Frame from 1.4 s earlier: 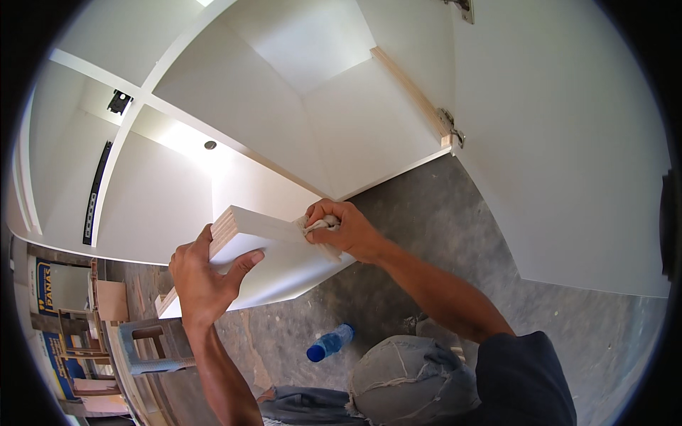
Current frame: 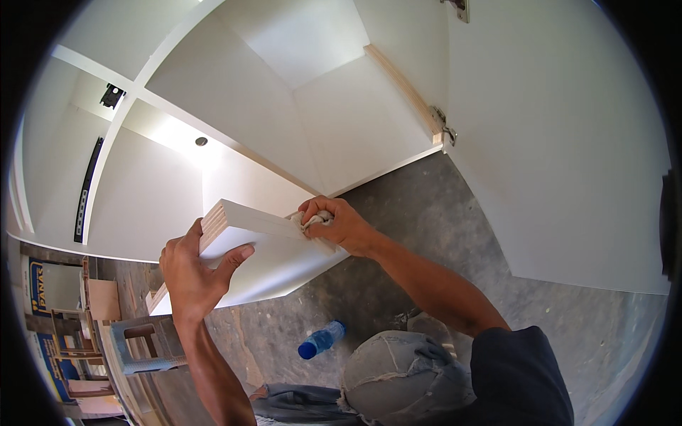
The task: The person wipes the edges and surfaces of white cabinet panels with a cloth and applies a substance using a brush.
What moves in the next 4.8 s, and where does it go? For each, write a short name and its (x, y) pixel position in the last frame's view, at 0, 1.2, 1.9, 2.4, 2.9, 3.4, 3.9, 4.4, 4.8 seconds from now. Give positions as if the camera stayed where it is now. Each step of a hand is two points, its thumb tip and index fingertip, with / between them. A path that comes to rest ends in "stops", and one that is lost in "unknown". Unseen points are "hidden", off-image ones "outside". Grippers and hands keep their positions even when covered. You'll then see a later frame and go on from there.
white plywood panel: (261, 256) (263, 257) (263, 257) (264, 257) (264, 258) (260, 259) (235, 274) (214, 293) (226, 304)
crumpled white cloth: (312, 220) (311, 221) (312, 222) (325, 224) (305, 228) (280, 223) (218, 205) (222, 260) (316, 240)
left hand: (252, 254)/(203, 225) (249, 253)/(205, 226) (251, 255)/(202, 226) (250, 253)/(205, 225) (249, 254)/(206, 227) (249, 254)/(215, 225) (229, 257)/(207, 236) (165, 303)/(146, 283) (143, 339)/(127, 328)
right hand: (302, 237)/(304, 229) (303, 237)/(304, 228) (302, 238)/(306, 228) (316, 238)/(317, 231) (313, 255)/(304, 229) (298, 253)/(287, 225) (250, 254)/(229, 210) (254, 283)/(229, 259) (334, 263)/(318, 244)

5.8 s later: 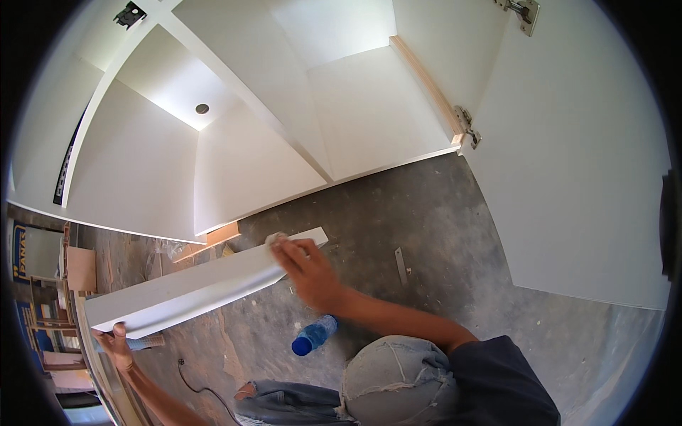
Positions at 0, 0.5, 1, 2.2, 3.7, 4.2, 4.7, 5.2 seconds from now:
white plywood panel: (211, 288) (216, 287) (209, 289) (209, 289) (208, 284) (210, 285) (204, 285) (186, 291)
crumpled white cloth: (276, 242) (318, 231) (300, 240) (364, 209) (324, 205) (345, 222) (306, 229) (190, 278)
left hand: (116, 325)/(101, 312) (118, 325)/(102, 312) (118, 330)/(103, 318) (120, 334)/(104, 321) (124, 329)/(109, 318) (127, 320)/(116, 312) (127, 321)/(116, 315) (132, 309)/(117, 299)
right hand: (302, 271)/(285, 244) (322, 258)/(313, 229) (310, 270)/(295, 242) (360, 217)/(358, 200) (327, 231)/(322, 204) (346, 226)/(340, 206) (318, 251)/(299, 224) (225, 282)/(191, 270)

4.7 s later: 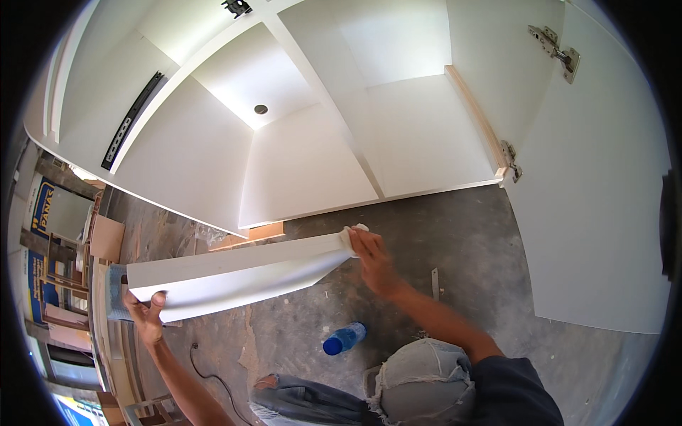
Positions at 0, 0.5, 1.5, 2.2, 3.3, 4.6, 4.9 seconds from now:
white plywood panel: (243, 275) (227, 277) (298, 235) (327, 230) stops
crumpled white cloth: (351, 237) (238, 264) (350, 236) (379, 251) (373, 248) (367, 237) (369, 240)
left hand: (158, 295)/(147, 288) (168, 283)/(154, 272) (281, 226)/(264, 202) (313, 223)/(289, 196) (309, 224)/(280, 186) (308, 217)/(288, 190) (309, 213)/(284, 189)
right hand: (358, 260)/(346, 232) (271, 273)/(242, 256) (359, 254)/(354, 223) (375, 263)/(378, 236) (370, 256)/(374, 232) stops

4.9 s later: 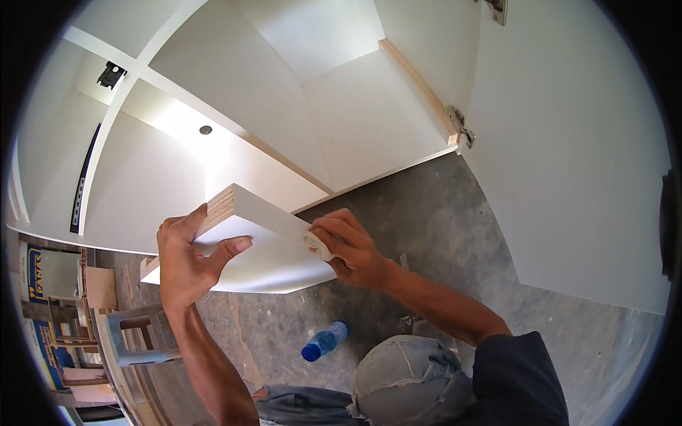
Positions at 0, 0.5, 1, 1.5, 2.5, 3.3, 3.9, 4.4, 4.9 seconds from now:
white plywood panel: (262, 249) (262, 251) (260, 254) (259, 252) (262, 253) (265, 253) (263, 256) (256, 260) (213, 292)
crumpled white cloth: (317, 245) (309, 241) (292, 238) (300, 233) (327, 222) (329, 222) (327, 224) (360, 238) (276, 246)
left hand: (242, 237)/(214, 219) (247, 241)/(223, 226) (243, 240)/(218, 222) (247, 253)/(214, 211) (239, 258)/(219, 212) (240, 257)/(223, 218) (240, 259)/(220, 215) (233, 265)/(212, 236) (163, 309)/(149, 296)
right hand: (324, 257)/(314, 235) (299, 251)/(297, 225) (298, 249)/(290, 219) (302, 252)/(299, 215) (313, 238)/(314, 223) (311, 240)/(310, 224) (311, 237)/(311, 224) (340, 248)/(343, 229) (266, 278)/(239, 262)

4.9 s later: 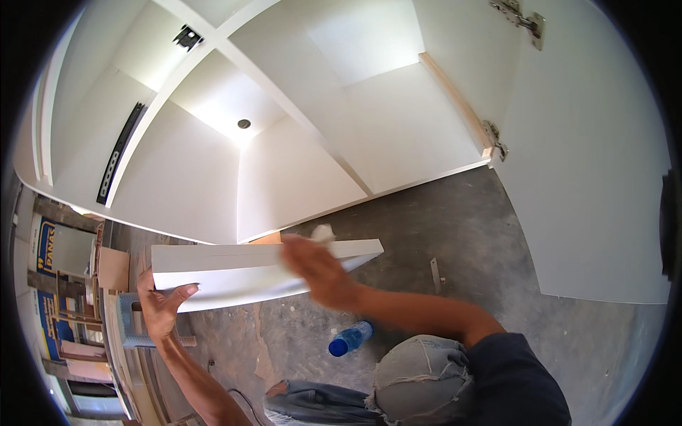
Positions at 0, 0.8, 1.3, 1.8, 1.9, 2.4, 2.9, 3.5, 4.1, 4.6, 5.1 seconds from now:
white plywood panel: (250, 275) (245, 278) (243, 285) (242, 291) (244, 291) (244, 293) (245, 295) (245, 288) (247, 285) (247, 280) (204, 270)
crumpled white cloth: (321, 235) (365, 234) (397, 247) (336, 255) (345, 255) (380, 242) (348, 242) (355, 233) (365, 236) (387, 232) (459, 286)
left hand: (195, 286)/(182, 271) (176, 294)/(161, 283) (170, 309)/(150, 296) (170, 317)/(146, 302) (171, 315)/(149, 301) (170, 327)/(146, 311) (167, 331)/(143, 312) (168, 315)/(149, 304) (182, 310)/(171, 299) (199, 290)/(175, 285) (171, 249)/(152, 244)
right hand: (305, 267)/(284, 246) (353, 259)/(339, 239) (407, 233)/(405, 220) (342, 271)/(332, 242) (357, 264)/(346, 238) (385, 226)/(376, 222) (345, 246)/(336, 235) (347, 231)/(344, 231) (359, 229)/(356, 227) (381, 226)/(380, 223) (444, 268)/(443, 265)

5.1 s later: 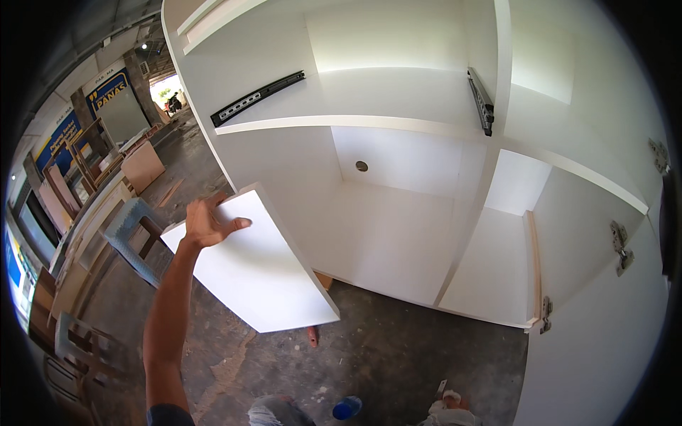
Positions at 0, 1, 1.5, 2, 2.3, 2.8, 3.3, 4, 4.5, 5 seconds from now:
white plywood panel: (256, 264) (249, 245) stops
crumpled white cloth: (445, 409) (429, 421) (348, 353) (201, 195) (199, 211) (208, 212) (201, 230) (331, 400) hidden hidden
blue plastic bottle: (346, 408) (346, 408) (346, 408) (346, 408) (346, 408) (346, 408) (346, 408) (348, 406) (334, 390) (284, 346)
red-handled paintbrush: (312, 333) (312, 333) (312, 333) (312, 333) (308, 312) (346, 337) (535, 301) (537, 274) (529, 284) (528, 312)
left hand: (249, 226)/(229, 203) (233, 196)/(221, 174) (356, 369)/(361, 338) (211, 202)/(193, 184) (205, 217)/(198, 199) (207, 214)/(201, 197) (206, 233)/(200, 219) (344, 425)/(348, 389) (336, 402)/(334, 380) (289, 351)/(270, 337)
right hand: (444, 390)/(444, 386) (430, 416)/(431, 410) (366, 355)/(348, 340) (344, 351)/(335, 341) (306, 335)/(309, 327) (375, 339)/(370, 332) (547, 297)/(546, 300) (538, 283)/(537, 279) (531, 290)/(532, 287) (533, 313)/(531, 311)

